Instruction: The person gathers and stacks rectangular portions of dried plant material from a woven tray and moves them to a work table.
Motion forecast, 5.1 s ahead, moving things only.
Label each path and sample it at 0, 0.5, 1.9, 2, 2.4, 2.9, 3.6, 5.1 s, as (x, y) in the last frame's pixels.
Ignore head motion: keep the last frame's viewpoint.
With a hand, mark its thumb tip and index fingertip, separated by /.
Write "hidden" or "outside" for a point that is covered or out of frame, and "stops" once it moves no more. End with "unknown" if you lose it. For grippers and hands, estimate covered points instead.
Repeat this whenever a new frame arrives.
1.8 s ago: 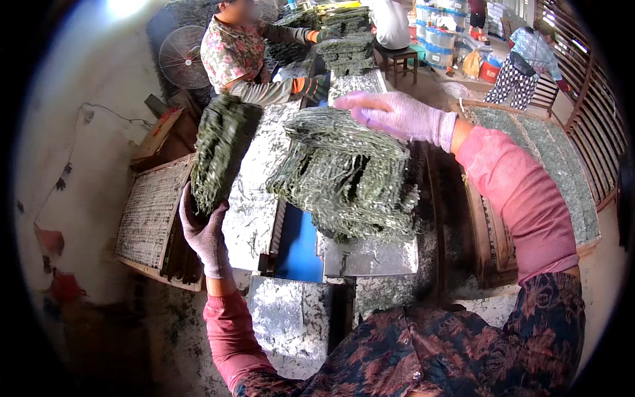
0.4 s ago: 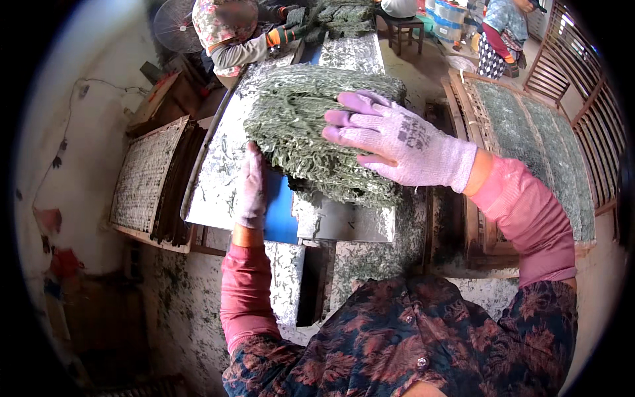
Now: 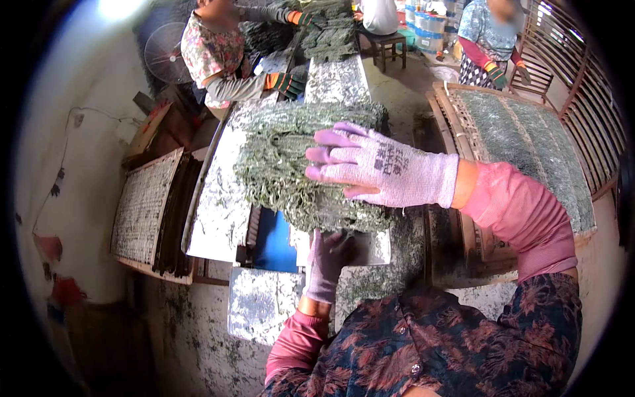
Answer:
large stack of dried green sheets: (313, 169) (324, 125) (345, 123) stops
dried green rectangular portion: hidden hidden hidden hidden (555, 171) (555, 171) (552, 185) (548, 139)
left hand: (313, 230)/(345, 234) (335, 180)/(342, 177) (518, 237)/(518, 227) (525, 231)/(525, 221) (544, 196)/(544, 181) (533, 176)/(538, 165) (548, 181)/(535, 168) (550, 204)/(546, 182)
right hand: (351, 197)/(308, 173) (361, 122)/(324, 100) (528, 303)/(529, 292) (534, 297)/(536, 286) (562, 244)/(563, 232) (565, 177)/(563, 166) (558, 183)/(558, 172) (555, 169)/(557, 153)

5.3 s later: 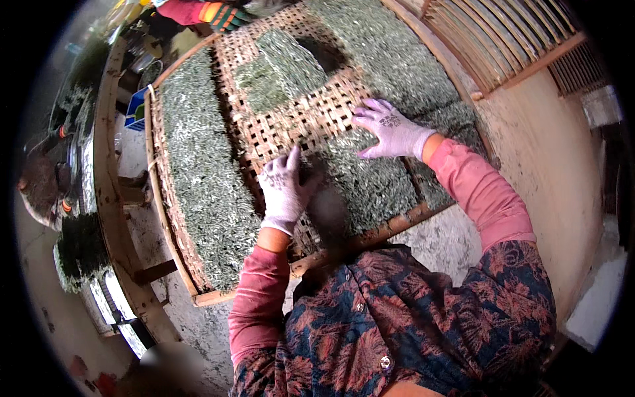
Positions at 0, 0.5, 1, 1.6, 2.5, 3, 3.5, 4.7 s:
dried green rectangular portion: (339, 151) (357, 182) (370, 195) (337, 35) (311, 46) (311, 46) (311, 46) hidden
dried green rectangular portion: hidden hidden (210, 193) (210, 193) (210, 193) (207, 215) (209, 227) (296, 49)
left hand: (317, 176)/(295, 145) (336, 203)/(322, 170) (337, 222)/(333, 184) (278, 193)/(253, 167) (186, 197)/(166, 192) (174, 212)/(171, 197) (204, 241)/(190, 217) (210, 251)/(185, 238)
right hand: (363, 155)/(354, 119) (394, 187)/(391, 173) (386, 191)/(391, 152) (348, 55)/(342, 53) (253, 172)/(258, 145) (253, 198)/(241, 187) (244, 229)/(220, 178) (348, 56)/(323, 37)

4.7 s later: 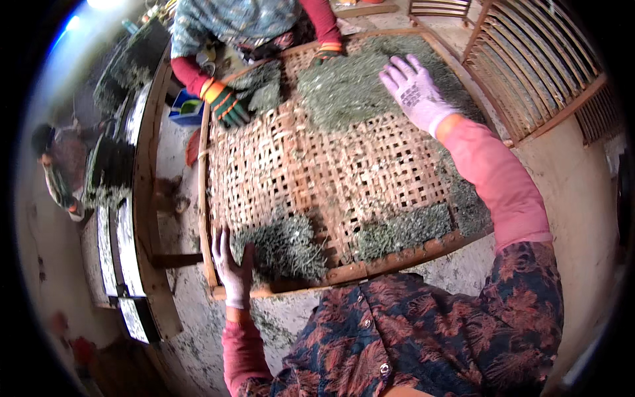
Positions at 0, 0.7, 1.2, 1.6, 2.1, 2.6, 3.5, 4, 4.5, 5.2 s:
dried green rectangular portion: (281, 248) (276, 263) (281, 270) (329, 144) (342, 57) (354, 68) stops
dried green rectangular portion: hidden hidden hidden hidden hidden (470, 166) (482, 152) (474, 160) (480, 166) (439, 96)
left hand: (247, 246)/(226, 227) (261, 279)/(242, 262) (260, 290)/(253, 260) (269, 240)/(243, 211) (279, 243)/(265, 222) (314, 244)/(298, 217) (458, 175)/(463, 152) (455, 167)/(427, 150) (473, 178)/(459, 154) (454, 151)/(470, 135)
right hand: (405, 92)/(385, 71) (315, 261)/(306, 246) (310, 286)/(292, 232) (363, 187)/(379, 142) (356, 83)/(353, 63) (417, 207)/(414, 171) (492, 155)/(494, 142) (485, 157)/(483, 138) (506, 172)/(512, 145) (452, 104)/(439, 105)

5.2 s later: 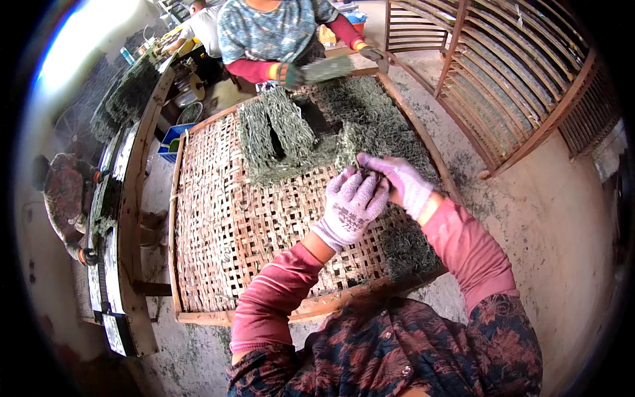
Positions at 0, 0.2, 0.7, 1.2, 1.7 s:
dried green rectangular portion: (350, 149) (343, 149) (348, 116) (306, 121) (319, 123)
left hand: (370, 202)/(384, 184) (365, 208)/(378, 190) (266, 138)/(242, 119) (259, 149)/(244, 134) (251, 153)/(235, 137)
right hand: (368, 154)/(358, 156) (363, 159)/(351, 161) (341, 118)/(345, 118) (300, 116)/(320, 111) (318, 104)/(334, 99)

